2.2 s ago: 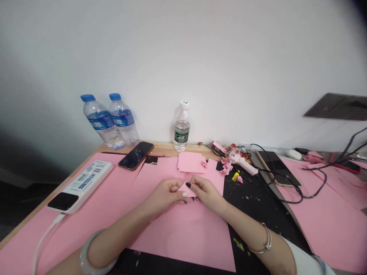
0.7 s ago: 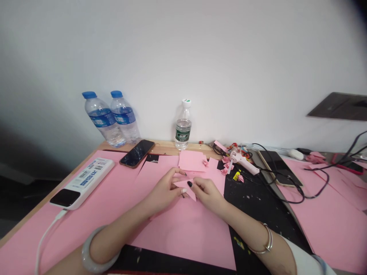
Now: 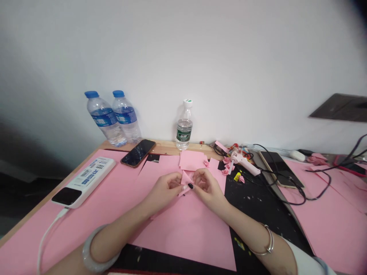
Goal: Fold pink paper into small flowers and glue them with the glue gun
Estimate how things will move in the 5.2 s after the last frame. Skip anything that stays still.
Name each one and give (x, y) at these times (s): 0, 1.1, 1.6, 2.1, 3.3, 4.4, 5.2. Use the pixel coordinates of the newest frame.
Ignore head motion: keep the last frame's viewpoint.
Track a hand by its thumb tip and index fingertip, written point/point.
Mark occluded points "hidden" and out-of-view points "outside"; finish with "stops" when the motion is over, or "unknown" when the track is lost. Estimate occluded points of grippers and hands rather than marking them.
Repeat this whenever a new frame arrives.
small folded pink paper: (186, 184) (188, 185) (186, 183) (186, 183) (190, 186) (187, 194) (188, 183)
left hand: (189, 186)/(187, 188) (189, 187)/(189, 193) (190, 182)/(188, 186) (187, 180)/(189, 184) (192, 191)/(186, 193) (198, 203)/(196, 201) (189, 179)/(187, 184)
right hand: (190, 184)/(194, 180) (192, 181)/(195, 182) (197, 181)/(192, 186) (194, 186)/(186, 185) (190, 181)/(192, 187) (188, 189)/(197, 200) (190, 185)/(193, 192)

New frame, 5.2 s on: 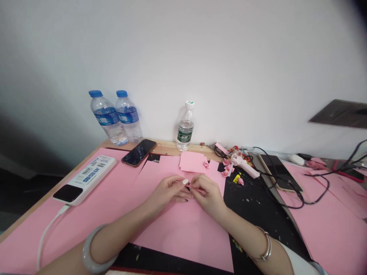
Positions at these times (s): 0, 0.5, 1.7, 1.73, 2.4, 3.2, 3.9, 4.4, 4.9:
small folded pink paper: (188, 183) (186, 182) (185, 187) (185, 187) (185, 188) (185, 190) (185, 192) (184, 191) (186, 182)
left hand: (189, 179)/(187, 185) (188, 183)/(187, 179) (192, 189)/(193, 183) (192, 190)/(194, 183) (193, 193)/(194, 185) (193, 192)/(188, 182) (196, 199)/(191, 183) (195, 198)/(189, 184) (190, 186)/(187, 180)
right hand: (190, 186)/(193, 193) (190, 186)/(186, 188) (190, 184)/(195, 190) (190, 184)/(195, 190) (192, 184)/(195, 190) (191, 185)/(197, 196) (190, 183)/(197, 197) (186, 189)/(191, 203) (189, 182)/(193, 188)

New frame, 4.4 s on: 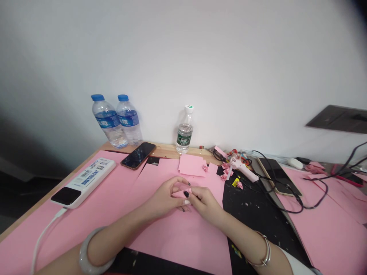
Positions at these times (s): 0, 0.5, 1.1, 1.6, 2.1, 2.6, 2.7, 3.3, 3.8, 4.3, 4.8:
small folded pink paper: (182, 194) (185, 185) (188, 190) (188, 185) (189, 178) stops
left hand: (193, 201)/(188, 187) (188, 189)/(186, 183) (192, 192)/(190, 192) (192, 185)/(191, 190) (189, 182)/(195, 180) (190, 184)/(195, 178) (191, 184)/(196, 178) (190, 184)/(196, 179) (190, 183)/(196, 178) (189, 183)/(195, 179) (192, 185)/(197, 177)
right hand: (185, 192)/(189, 207) (188, 186)/(192, 191) (192, 184)/(186, 184) (197, 186)/(188, 180) (198, 185)/(193, 184) (193, 183)/(192, 186) (192, 182)/(193, 187) (191, 182)/(193, 189) (193, 185)/(193, 190) (192, 185)/(193, 190) (193, 183)/(193, 187)

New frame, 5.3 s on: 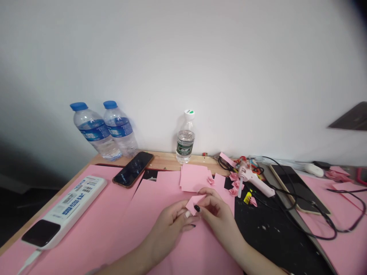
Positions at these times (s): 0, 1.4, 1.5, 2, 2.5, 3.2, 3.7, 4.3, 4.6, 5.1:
small folded pink paper: (194, 204) (194, 208) (194, 208) (194, 209) (199, 211) (193, 204) stops
left hand: (196, 210)/(200, 212) (197, 212)/(193, 221) (197, 212)/(193, 220) (196, 212)/(194, 221) (194, 215)/(198, 222) (194, 208)/(192, 215) (193, 206)/(191, 215) (192, 208)/(191, 216) stops
right hand: (197, 205)/(198, 211) (197, 209)/(200, 220) (197, 209)/(200, 220) (196, 208)/(199, 219) (199, 205)/(203, 198) (199, 210)/(199, 213) (199, 205)/(197, 209) (198, 206)/(195, 210) (198, 207)/(195, 211) (197, 208)/(196, 216)

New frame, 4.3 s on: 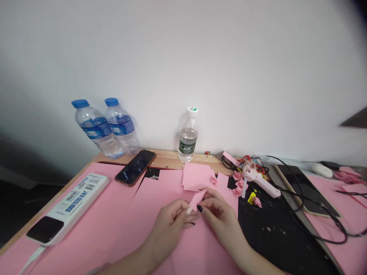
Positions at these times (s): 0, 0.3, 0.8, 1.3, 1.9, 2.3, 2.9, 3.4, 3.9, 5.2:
small folded pink paper: (196, 201) (195, 200) (197, 203) (198, 204) (196, 207) (197, 209) (200, 216) (199, 222) (196, 222) (195, 220)
left hand: (194, 208)/(193, 216) (192, 207)/(194, 215) (194, 208)/(196, 217) (196, 208)/(195, 219) (194, 209)/(195, 223) (194, 209)/(194, 220) (194, 213)/(200, 208) (193, 213)/(199, 211) (190, 211)/(197, 212) (196, 229)/(198, 215)
right hand: (200, 206)/(198, 210) (200, 206)/(197, 211) (200, 208)/(199, 216) (199, 209)/(198, 218) (197, 210)/(197, 219) (204, 202)/(204, 202) (203, 206)/(209, 219) (201, 210)/(207, 225) (199, 213)/(208, 227) (198, 214)/(206, 228)

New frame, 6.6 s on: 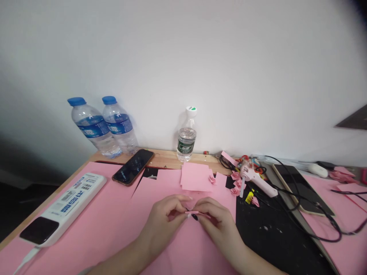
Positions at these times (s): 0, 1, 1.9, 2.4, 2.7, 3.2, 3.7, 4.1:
small folded pink paper: (194, 214) (189, 209) (186, 209) (193, 233) (195, 228) (196, 214) stops
left hand: (189, 212)/(186, 219) (197, 213)/(198, 211) (194, 214)/(195, 210) (201, 246)/(189, 241) (202, 246)/(193, 239) (199, 220)/(196, 211) (195, 212)/(198, 210) (193, 212)/(197, 208)
right hand: (196, 213)/(191, 217) (203, 213)/(190, 206) (203, 219)/(185, 207) (195, 219)/(204, 236) (196, 216)/(207, 232) (200, 209)/(208, 225) (196, 212)/(199, 225) (199, 207)/(204, 223)

